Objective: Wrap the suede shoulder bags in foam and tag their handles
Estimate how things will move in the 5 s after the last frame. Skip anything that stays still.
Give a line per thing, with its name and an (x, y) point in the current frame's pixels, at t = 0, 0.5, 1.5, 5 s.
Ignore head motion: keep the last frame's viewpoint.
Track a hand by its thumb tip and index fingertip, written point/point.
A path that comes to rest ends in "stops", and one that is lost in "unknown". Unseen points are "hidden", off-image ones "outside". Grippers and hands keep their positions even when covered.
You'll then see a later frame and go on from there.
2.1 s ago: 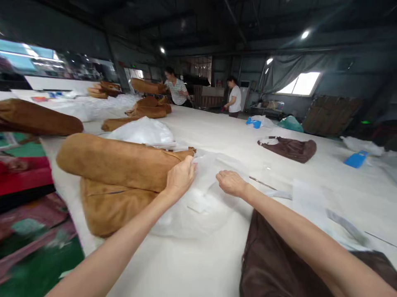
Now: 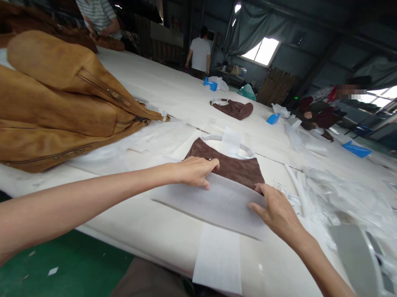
white folded foam sheet: (211, 205) (213, 203) (212, 203) (235, 210)
left hand: (207, 186)/(215, 173) (211, 190)/(215, 179) (202, 180)/(209, 181) unknown
right hand: (253, 201)/(253, 192) (262, 201)/(267, 203) (244, 195)/(245, 199) (293, 184)/(297, 184)

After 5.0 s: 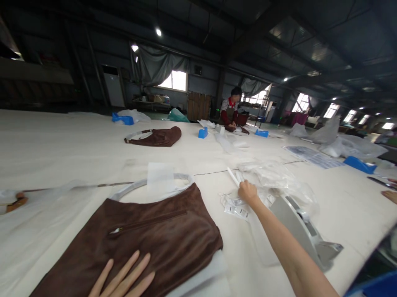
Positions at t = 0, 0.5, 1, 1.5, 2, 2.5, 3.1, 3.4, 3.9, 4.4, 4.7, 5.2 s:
dark brown suede shoulder bag: hidden hidden (140, 258) (134, 259) (128, 253) (124, 257) (129, 254) (129, 250) (131, 249) (137, 247) (138, 252) (144, 257)
white foam tube: (237, 181) (246, 165) (231, 208) outside outside outside (153, 293) (168, 279) (161, 282) (155, 286) (162, 292) hidden
right hand: (237, 190)/(240, 187) (241, 169)/(243, 171) unknown

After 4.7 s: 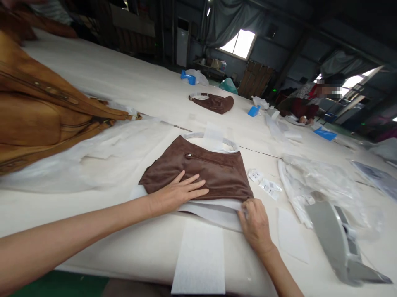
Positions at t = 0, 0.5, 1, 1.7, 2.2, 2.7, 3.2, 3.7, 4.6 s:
long white foam strip: (201, 256) (201, 256) (201, 256) (201, 256) (215, 134) (212, 134) (209, 172) (210, 178) (208, 184)
left hand: (182, 194)/(207, 193) (182, 198)/(201, 197) (150, 199)/(179, 190) (195, 205)/(211, 193) (198, 208)/(211, 194) (199, 200)/(210, 195) (201, 208)/(211, 192) (192, 199)/(204, 187) (197, 199)/(206, 198)
right hand: (243, 210)/(243, 210) (226, 204)/(208, 191) (222, 210)/(203, 201) (215, 196)/(211, 181) (225, 137)/(224, 136) (215, 125)/(214, 125) (214, 178)/(206, 168) (221, 187)/(202, 183) (200, 280)/(189, 270)

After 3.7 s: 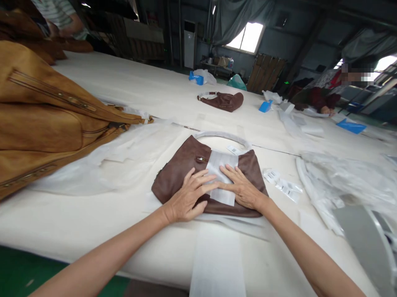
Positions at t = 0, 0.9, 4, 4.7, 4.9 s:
piece of clear tape: hidden hidden outside outside (312, 261)
left hand: (204, 199)/(216, 187) (210, 200)/(218, 198) unknown
right hand: (234, 186)/(214, 182) (217, 285)/(204, 273) outside outside (327, 262)/(329, 279)

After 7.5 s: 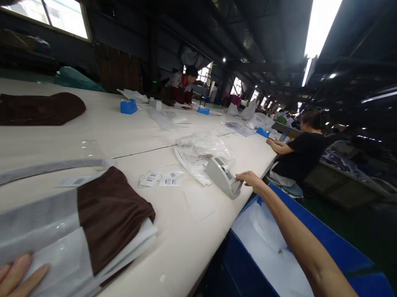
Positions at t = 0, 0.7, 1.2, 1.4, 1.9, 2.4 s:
long white foam strip: hidden hidden (38, 264) (36, 275) (42, 276) (41, 278)
piece of clear tape: (234, 179) (246, 196) (189, 237) outside outside outside
right hand: (233, 172)/(236, 178) (246, 186)/(246, 191) unknown

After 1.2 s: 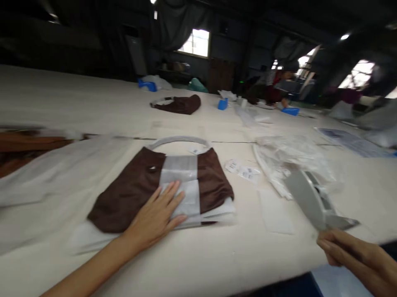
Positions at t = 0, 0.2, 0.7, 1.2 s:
piece of clear tape: (270, 234) (213, 230) (168, 187) (170, 177)

